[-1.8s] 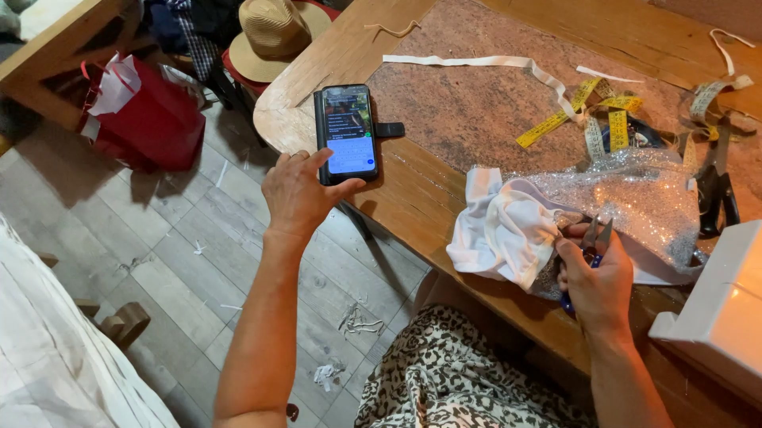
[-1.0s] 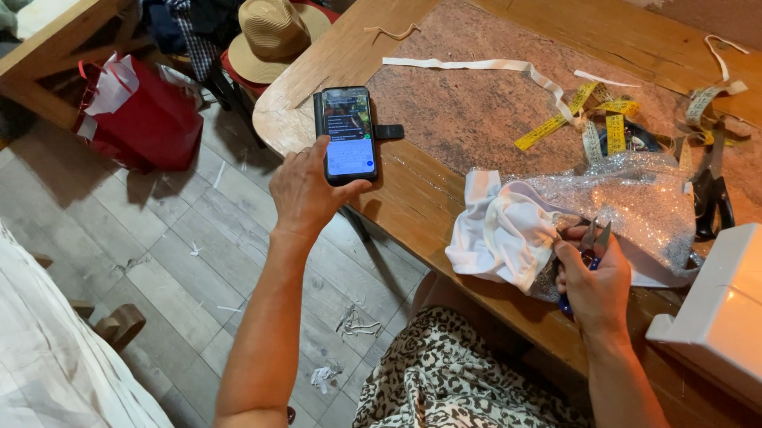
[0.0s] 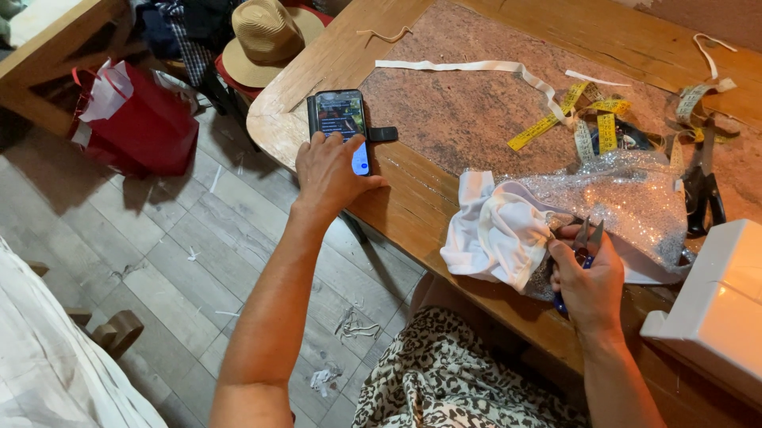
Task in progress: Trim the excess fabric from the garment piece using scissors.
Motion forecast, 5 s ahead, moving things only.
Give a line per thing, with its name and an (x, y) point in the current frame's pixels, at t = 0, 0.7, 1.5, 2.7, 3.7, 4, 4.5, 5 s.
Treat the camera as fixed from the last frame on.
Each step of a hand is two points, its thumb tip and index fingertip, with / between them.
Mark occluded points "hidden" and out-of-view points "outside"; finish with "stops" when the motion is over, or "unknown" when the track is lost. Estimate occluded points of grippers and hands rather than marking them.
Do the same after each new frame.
small blue-handled thread snips: (583, 256) (587, 257) (586, 275) (580, 279) (577, 280) (574, 278) (562, 321) (565, 322)
left hand: (388, 181)/(360, 138) (529, 276)/(522, 250) (540, 266)/(531, 259) (530, 270)/(525, 270) stops
right hand: (556, 241)/(561, 238) (561, 243)/(568, 234) (553, 263)/(569, 245) (537, 267)/(558, 249) (536, 269)/(555, 251) (539, 266)/(557, 252) (556, 286)/(526, 306) (554, 277)/(538, 312)

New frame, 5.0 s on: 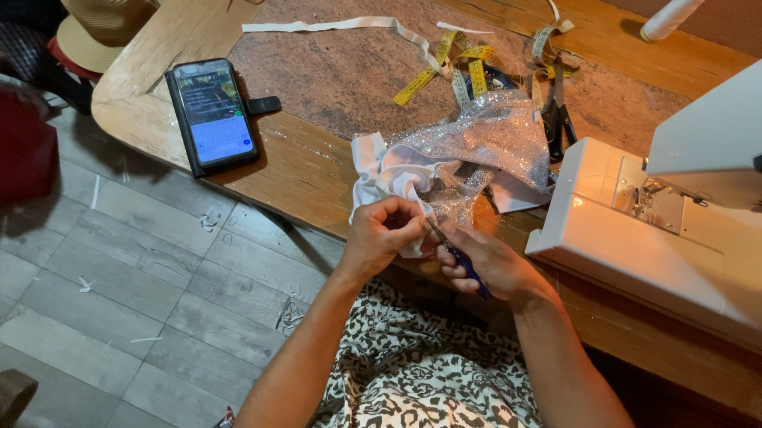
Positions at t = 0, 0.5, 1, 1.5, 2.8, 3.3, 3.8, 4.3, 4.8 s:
small blue-handled thread snips: (460, 258) (467, 259) (466, 257) (465, 257) (464, 236) (473, 263) (463, 259) stops
right hand: (444, 219)/(437, 255) (444, 223)/(436, 247) (442, 226)/(436, 251) (440, 229)/(436, 256) (434, 215)/(432, 215) (453, 226)/(437, 250) stops

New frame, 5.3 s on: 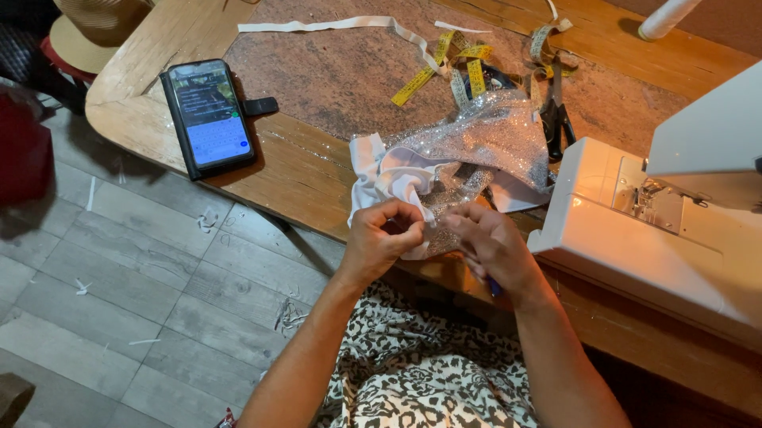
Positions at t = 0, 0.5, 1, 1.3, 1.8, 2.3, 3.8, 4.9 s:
small blue-handled thread snips: (479, 259) (460, 225) (477, 257) (464, 260) (463, 258) (461, 257) (458, 256) (460, 235)
right hand: (451, 218)/(445, 227) (435, 217)/(432, 220) (460, 215)/(441, 230) (441, 222)/(429, 246) (439, 227)/(418, 238) (436, 228)/(426, 246) (431, 226)/(426, 246) (434, 211)/(432, 215)

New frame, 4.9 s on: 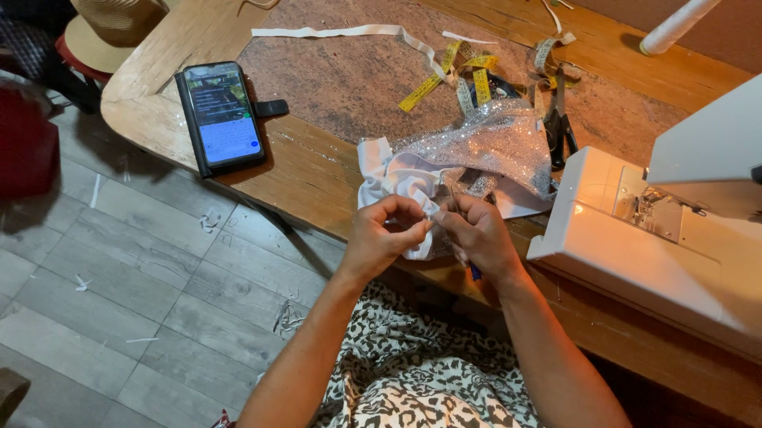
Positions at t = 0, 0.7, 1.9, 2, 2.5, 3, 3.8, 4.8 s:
small blue-handled thread snips: (464, 238) (458, 238) (457, 256) (457, 255) (457, 254) (457, 252) (480, 241) (476, 251)
right hand: (439, 214)/(438, 217) (431, 214)/(429, 217) (435, 212)/(454, 266) (436, 215)/(453, 266) (435, 212)/(447, 256) (436, 218)/(433, 250) (448, 208)/(446, 215) (468, 214)/(442, 222)

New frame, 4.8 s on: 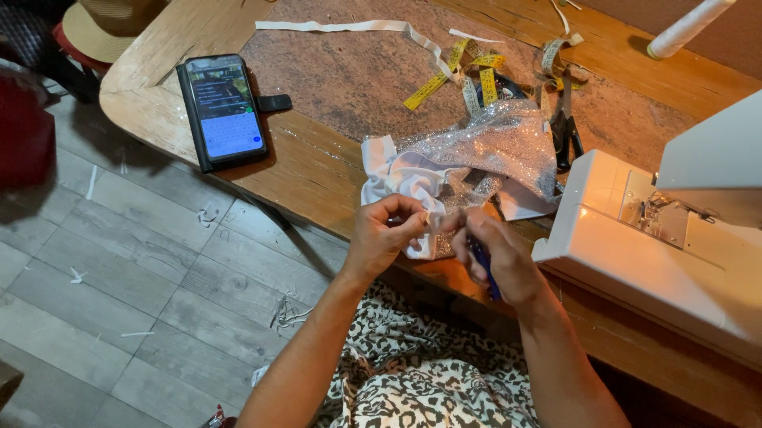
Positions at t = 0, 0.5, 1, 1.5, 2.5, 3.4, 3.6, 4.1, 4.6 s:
small blue-handled thread snips: (481, 253) (458, 256) (459, 255) (459, 254) (462, 221) (465, 216) (472, 230) (459, 255) (458, 254)
right hand: (474, 215)/(447, 223) (442, 209)/(440, 261) (442, 210)/(437, 250) (442, 212)/(436, 242) (432, 211)/(432, 211) (439, 204)/(437, 208) (459, 198)/(449, 202) (444, 212)/(434, 256) (442, 213)/(434, 253)

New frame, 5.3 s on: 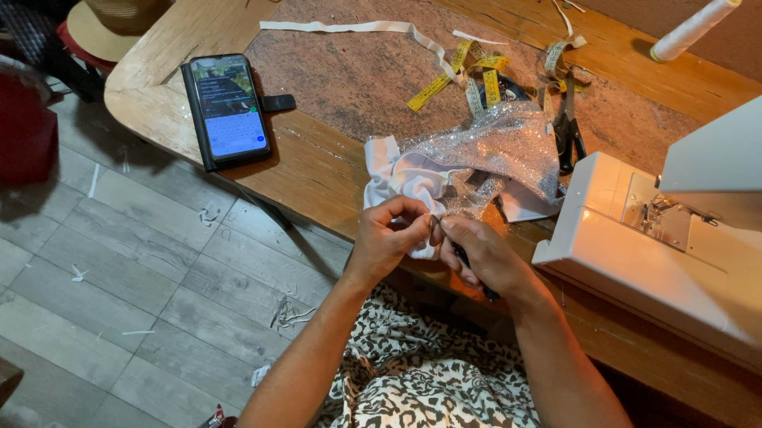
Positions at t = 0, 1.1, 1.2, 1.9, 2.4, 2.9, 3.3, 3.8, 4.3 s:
small blue-handled thread snips: (461, 254) (461, 252) (459, 251) (477, 215) (475, 219) (475, 221) (472, 261) (464, 257) (465, 257)
right hand: (442, 210)/(442, 255) (444, 215)/(438, 242) (441, 216)/(433, 244) (442, 214)/(458, 190) (442, 212)/(453, 192) (448, 207)/(458, 197) (462, 227)/(436, 244) (454, 221)/(445, 265) (452, 216)/(444, 266)

